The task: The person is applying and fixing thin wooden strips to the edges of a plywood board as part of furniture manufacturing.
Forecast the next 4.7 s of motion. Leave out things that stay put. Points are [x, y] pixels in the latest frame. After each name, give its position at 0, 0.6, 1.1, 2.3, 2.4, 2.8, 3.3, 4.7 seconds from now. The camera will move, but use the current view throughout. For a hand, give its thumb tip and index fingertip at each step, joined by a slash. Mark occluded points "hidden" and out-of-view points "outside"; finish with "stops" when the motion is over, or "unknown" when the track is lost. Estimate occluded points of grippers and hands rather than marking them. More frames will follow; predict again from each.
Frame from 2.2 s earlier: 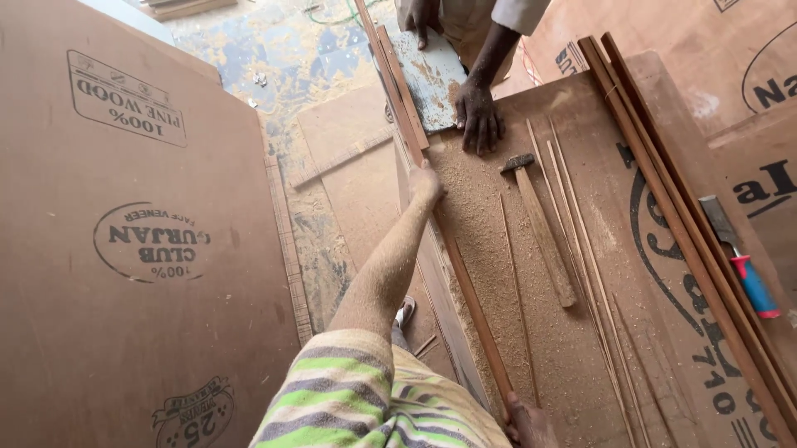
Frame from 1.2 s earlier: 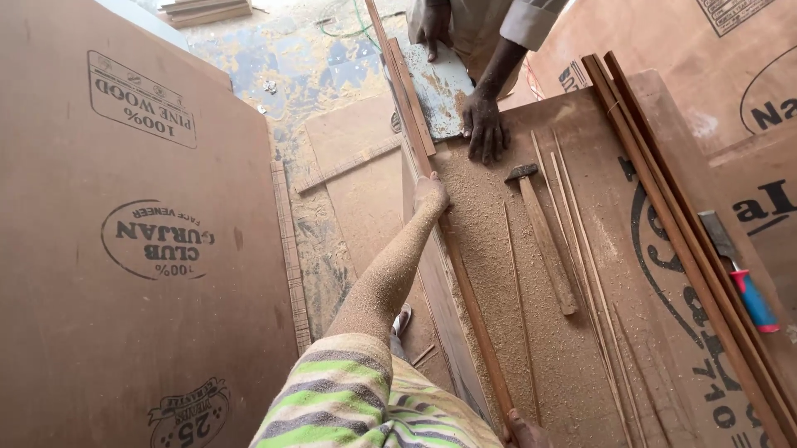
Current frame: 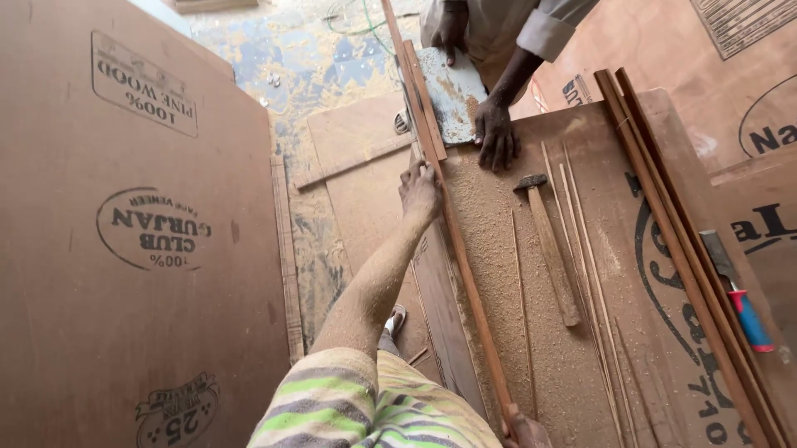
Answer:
long reddish-brown wooden strip: [452, 221] [456, 211] [454, 212] [445, 220] [444, 219] [441, 205] [436, 193] [431, 177]
left hand: [439, 184]/[435, 171] [435, 178]/[440, 159] [430, 190]/[438, 159] [442, 198]/[429, 185] [442, 194]/[431, 181] [438, 175]/[429, 164] [431, 160]/[420, 163] [426, 160]/[421, 165]
right hand: [515, 408]/[507, 434] [522, 395]/[516, 425] [521, 402]/[515, 433] [515, 408]/[511, 432] [512, 406]/[508, 431] [504, 394]/[497, 423] [492, 368]/[486, 394] [478, 309]/[471, 337]

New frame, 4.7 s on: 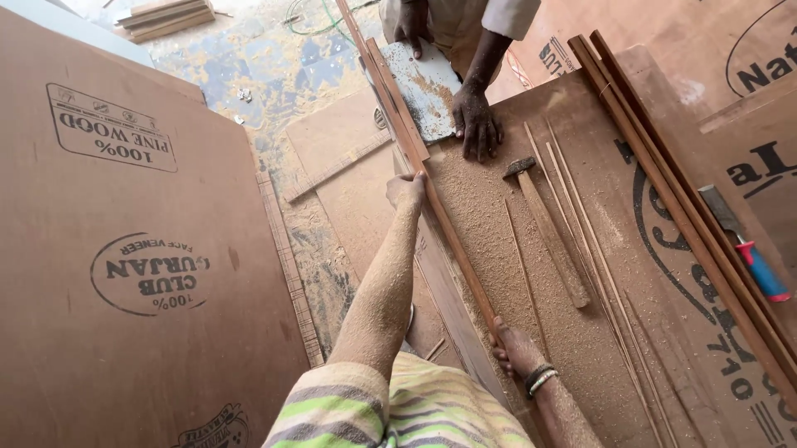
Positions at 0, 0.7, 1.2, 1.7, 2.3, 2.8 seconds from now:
long reddish-brown wooden strip: [430, 190] [424, 190] [419, 191] [431, 200] [427, 199] [443, 182]
left hand: [422, 173]/[417, 179] [413, 160]/[405, 173] [413, 170]/[408, 178] [424, 180]/[421, 191] [423, 186]/[418, 195] [442, 182]/[443, 186]
right hand: [499, 317]/[496, 347] [512, 353]/[506, 381] [502, 348]/[500, 377] [517, 373]/[515, 404] [519, 368]/[516, 398] [533, 385]/[527, 412]

